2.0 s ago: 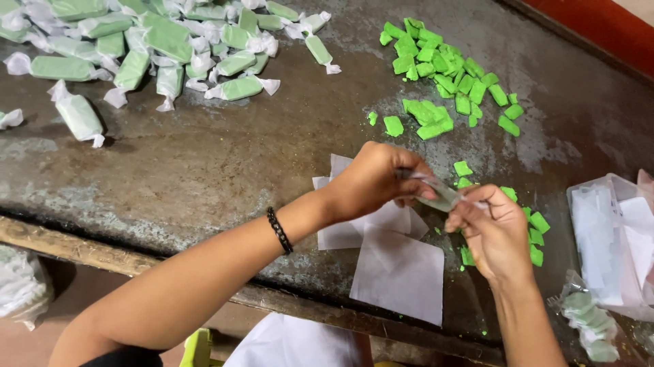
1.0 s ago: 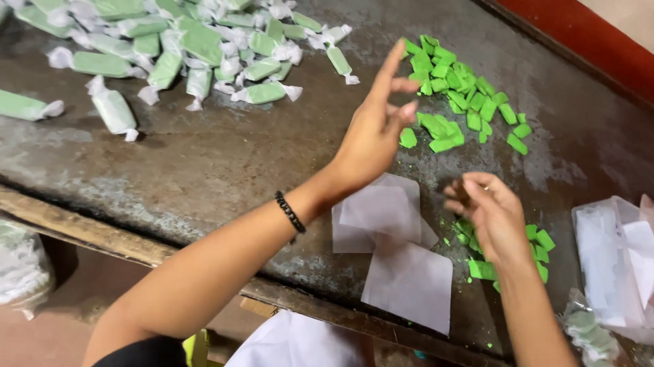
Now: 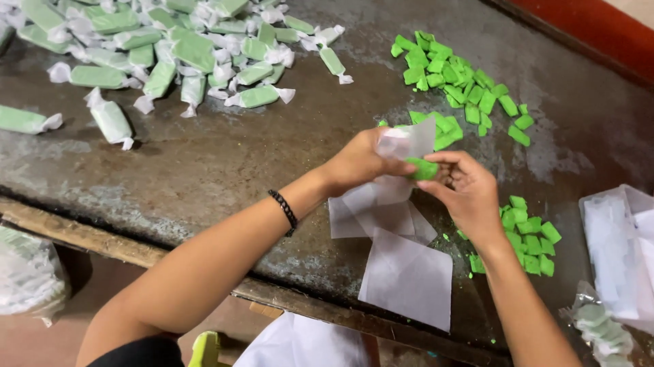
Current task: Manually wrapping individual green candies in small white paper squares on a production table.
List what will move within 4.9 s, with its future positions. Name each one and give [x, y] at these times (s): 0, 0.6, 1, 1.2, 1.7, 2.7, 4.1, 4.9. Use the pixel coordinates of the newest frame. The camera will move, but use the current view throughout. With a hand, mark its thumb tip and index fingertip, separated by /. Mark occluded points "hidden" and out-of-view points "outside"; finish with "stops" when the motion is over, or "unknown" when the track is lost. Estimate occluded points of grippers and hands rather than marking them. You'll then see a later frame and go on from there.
green candy piece: [421, 168] [426, 181] [419, 173] [420, 170] [418, 170] [417, 163] [418, 160] [414, 174]
white paper square: [406, 148] [419, 183] [418, 171] [419, 169] [417, 169] [423, 158] [422, 159] [425, 168]
left hand: [426, 174]/[417, 152] [421, 186]/[422, 159] [414, 173]/[415, 162] [412, 171]/[412, 154] [416, 166]/[413, 150] [420, 185]/[426, 160] [402, 156]/[397, 143] [425, 173]/[418, 164]
right hand: [412, 186]/[427, 155] [465, 163]/[442, 149] [435, 174]/[428, 173] [434, 172]/[428, 171] [421, 172]/[422, 161] [414, 168]/[413, 158] [430, 164]/[428, 154] [427, 168]/[415, 161]

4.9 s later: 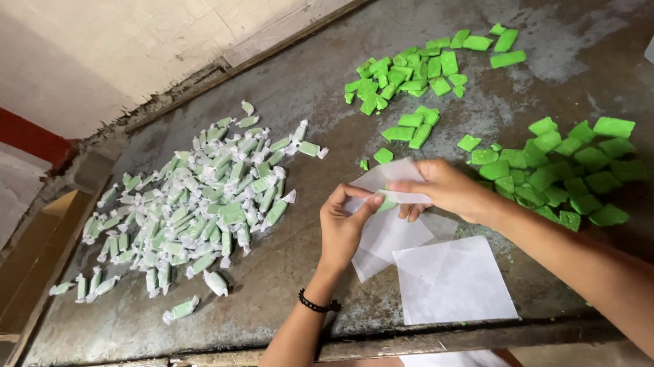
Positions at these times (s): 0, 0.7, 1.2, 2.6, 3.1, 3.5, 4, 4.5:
green candy piece: [384, 201] [378, 195] [390, 177] [393, 188] [398, 193] [254, 102] hidden hidden
white paper square: [386, 192] [381, 181] [392, 163] [393, 188] [398, 193] [254, 102] hidden hidden
white paper square: [388, 242] [388, 242] [388, 242] [388, 242] [388, 242] [388, 242] [369, 196] [366, 203]
left hand: [385, 198]/[374, 196] [369, 193]/[361, 195] [368, 191]/[358, 198] [382, 206]/[377, 185] [393, 211]/[380, 217] [291, 172]/[289, 156] [343, 189]/[341, 187] [356, 206]/[327, 170]
right hand: [393, 188]/[388, 185] [398, 186]/[397, 163] [403, 176]/[408, 118] [408, 174]/[404, 174] [407, 175]/[414, 168] [409, 169]/[409, 160] [403, 176]/[380, 162] [444, 189]/[433, 168]

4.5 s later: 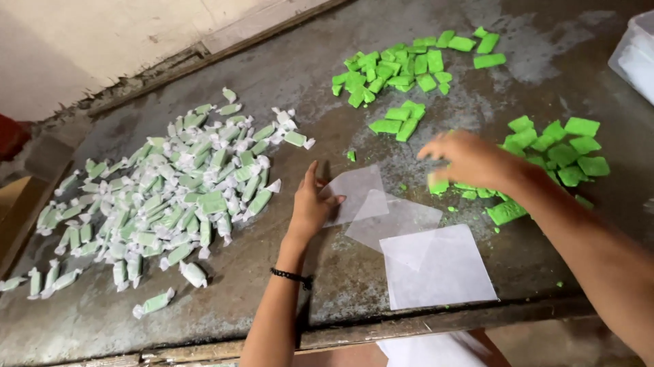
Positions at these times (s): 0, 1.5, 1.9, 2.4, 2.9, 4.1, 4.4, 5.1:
green candy piece: hidden [422, 158] [401, 146] [379, 195] [378, 191] [377, 182] [376, 181] [384, 165]
white paper square: [355, 195] [374, 203] [378, 197] [375, 199] [379, 190] [372, 181] [373, 180] [380, 160]
left hand: [344, 198]/[316, 161] [343, 185]/[344, 182] [350, 183]/[355, 184] [365, 188]/[364, 178] [370, 193]/[358, 168] [363, 182]/[348, 169] [365, 181]/[349, 168] [338, 178]/[325, 161]
right hand: [433, 181]/[422, 161] [431, 167]/[414, 154] [411, 153]/[404, 140] [389, 192]/[380, 189] [390, 187]/[382, 153] [383, 180]/[381, 173] [389, 181]/[387, 171] [394, 169]/[391, 158]

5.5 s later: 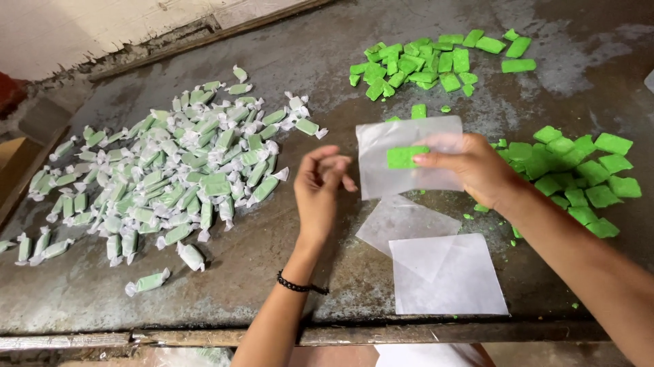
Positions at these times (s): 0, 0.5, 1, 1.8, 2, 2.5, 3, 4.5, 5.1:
green candy piece: [407, 157] [392, 177] [394, 185] [399, 171] [401, 172] [417, 193] [35, 114] hidden hidden
white paper square: [409, 157] [392, 171] [393, 174] [399, 171] [401, 172] [417, 193] [35, 114] hidden hidden
green candy piece: [425, 158] [425, 158] [425, 158] [425, 158] [425, 158] [425, 158] [428, 160] [428, 156] [399, 177]
white paper square: [407, 228] [407, 228] [407, 228] [407, 228] [407, 228] [407, 228] [407, 228] [369, 167] [395, 182]
left hand: [341, 164]/[334, 149] [402, 192]/[393, 184] [390, 181]/[357, 144] [392, 191]/[383, 167] [393, 195]/[388, 177] [415, 217]/[399, 216] [388, 220]/[359, 185] [349, 161]/[359, 167] [390, 184]/[381, 171]
right hand: [420, 160]/[417, 149] [406, 184]/[397, 175] [405, 177]/[400, 130] [421, 164]/[416, 162] [421, 159]/[423, 157] [428, 176]/[431, 167] [424, 177]/[426, 155] [440, 162]/[429, 147] [409, 177]/[422, 136]

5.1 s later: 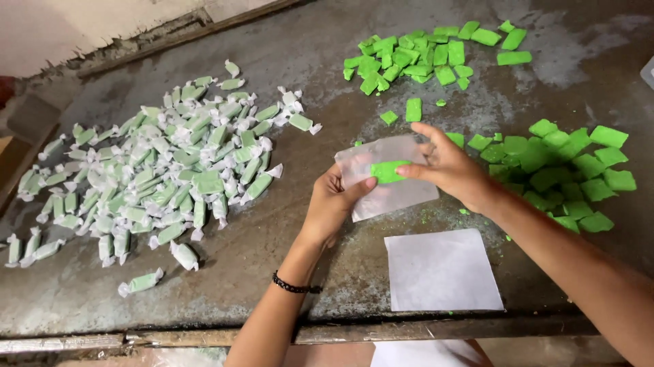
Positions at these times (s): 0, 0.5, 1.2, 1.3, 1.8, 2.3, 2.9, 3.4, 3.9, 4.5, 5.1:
green candy piece: [389, 171] [385, 174] [386, 176] [386, 175] [399, 158] [370, 174] [390, 163] [387, 186] [391, 183] [395, 171] [414, 195]
white paper square: [386, 176] [385, 172] [386, 175] [386, 174] [400, 159] [372, 162] [391, 147] [389, 177] [383, 183] [395, 171] [414, 195]
left hand: [380, 178]/[372, 165] [375, 176]/[363, 158] [376, 179]/[363, 159] [374, 178]/[362, 156] [354, 175]/[327, 122] [362, 167]/[352, 171] [367, 171]/[354, 171] [382, 186]/[382, 172] [399, 209]/[387, 175] [387, 196]/[383, 180] [414, 219]/[400, 215]
right hand: [400, 171]/[413, 130] [395, 168]/[401, 168] [401, 167]/[402, 170] [405, 170]/[406, 171] [414, 155]/[416, 152] [400, 169]/[405, 142] [403, 165]/[426, 99] [397, 188]/[380, 158] [412, 168]/[401, 169] [414, 156]/[414, 155] [414, 177]/[422, 170]

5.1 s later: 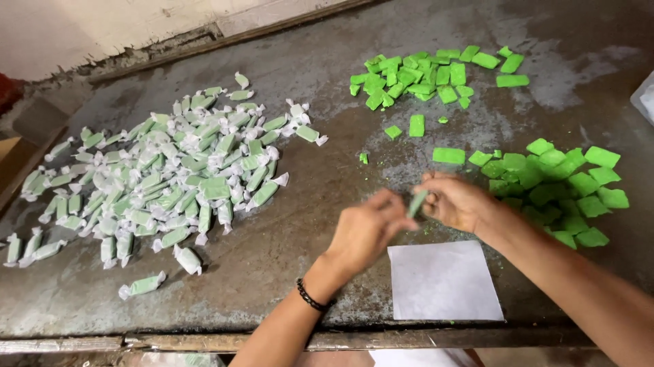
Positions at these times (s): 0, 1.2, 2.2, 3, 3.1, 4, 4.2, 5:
green candy piece: [417, 204] [182, 264] stops
white paper square: [417, 204] [182, 264] stops
green candy piece: [449, 155] [407, 195] [406, 169] [397, 185] [396, 185] [395, 184] [408, 168] [391, 185]
white paper square: [443, 281] [399, 202] [399, 179] [394, 185] [395, 185] [397, 185] [407, 171] [390, 181]
left hand: [418, 226]/[404, 223] [377, 195]/[365, 176] [378, 177]/[372, 178] [386, 190]/[373, 166] [388, 189]/[378, 173] [386, 186]/[374, 157] [358, 178]/[345, 145] [383, 181]/[354, 146]
right hand: [416, 188]/[424, 182] [421, 193]/[413, 182] [420, 169]/[418, 158] [412, 177]/[409, 165] [404, 187]/[403, 176] [403, 186]/[403, 173] [421, 171]/[420, 159] [399, 186]/[400, 139]

